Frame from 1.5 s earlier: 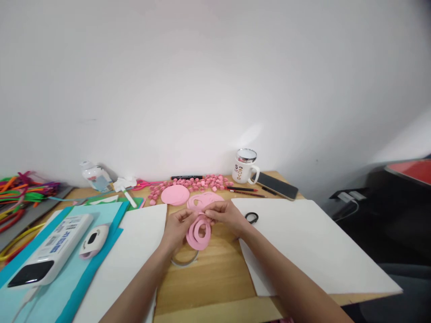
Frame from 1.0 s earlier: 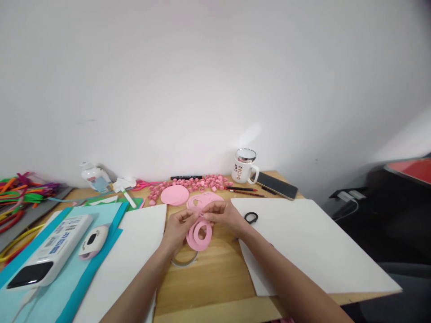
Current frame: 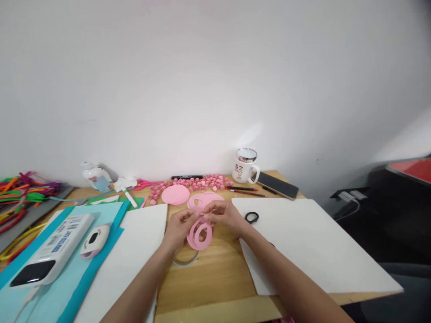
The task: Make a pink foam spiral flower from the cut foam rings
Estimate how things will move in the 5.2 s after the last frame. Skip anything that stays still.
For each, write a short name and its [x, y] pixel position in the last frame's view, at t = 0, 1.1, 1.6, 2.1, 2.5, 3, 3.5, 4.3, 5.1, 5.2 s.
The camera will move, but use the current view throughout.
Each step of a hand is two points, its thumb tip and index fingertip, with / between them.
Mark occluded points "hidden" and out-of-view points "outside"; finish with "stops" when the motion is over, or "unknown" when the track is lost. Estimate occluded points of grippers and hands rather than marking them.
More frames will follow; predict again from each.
right hand: [205, 218]/[204, 215] [208, 215]/[208, 210] [208, 214]/[206, 208] [208, 213]/[206, 208] [208, 215]/[207, 207] [209, 216]/[206, 207] [210, 214]/[206, 205] [208, 224]/[210, 218] [210, 218]/[208, 211] [210, 217]/[209, 211]

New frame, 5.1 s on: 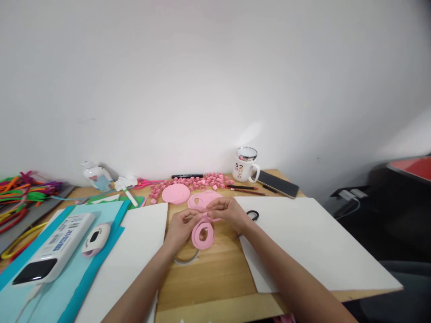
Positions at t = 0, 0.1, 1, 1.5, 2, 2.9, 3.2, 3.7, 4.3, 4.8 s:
pink foam spiral: [203, 233] [203, 233] [207, 224] stops
right hand: [210, 216]/[208, 210] [210, 216]/[209, 209] [211, 212]/[208, 207] [211, 211]/[210, 209] [211, 210]/[209, 205] [214, 206]/[213, 202] [213, 205]/[213, 202] [213, 206]/[213, 203] [214, 204]/[211, 199] [214, 203]/[214, 201]

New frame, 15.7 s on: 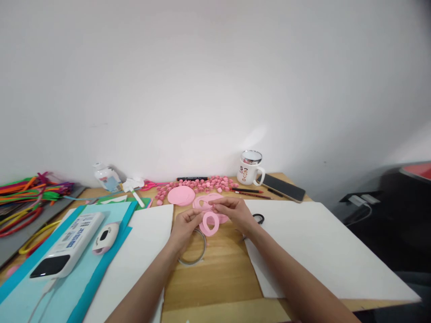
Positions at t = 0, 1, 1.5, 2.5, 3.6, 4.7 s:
right hand: [217, 207]/[213, 203] [216, 212]/[216, 207] [217, 209]/[214, 206] [214, 212]/[211, 207] [213, 216]/[213, 211] [214, 212]/[212, 208]

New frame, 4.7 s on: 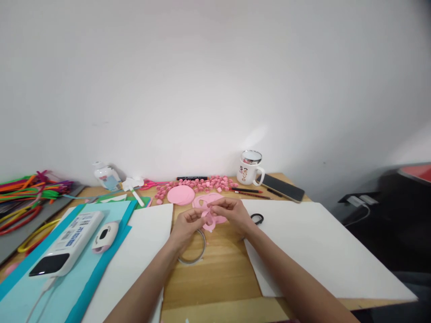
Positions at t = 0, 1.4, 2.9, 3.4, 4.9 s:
pink foam spiral: [209, 221] [209, 221] [208, 219] [209, 213] [203, 214]
left hand: [211, 218]/[211, 215] [208, 215]/[208, 217] [210, 218]/[210, 218] [202, 210]/[201, 208] [201, 210]/[199, 213]
right hand: [214, 211]/[212, 207] [211, 214]/[212, 211] [205, 231]/[211, 218] [208, 215]/[212, 210] [205, 220]/[207, 217]

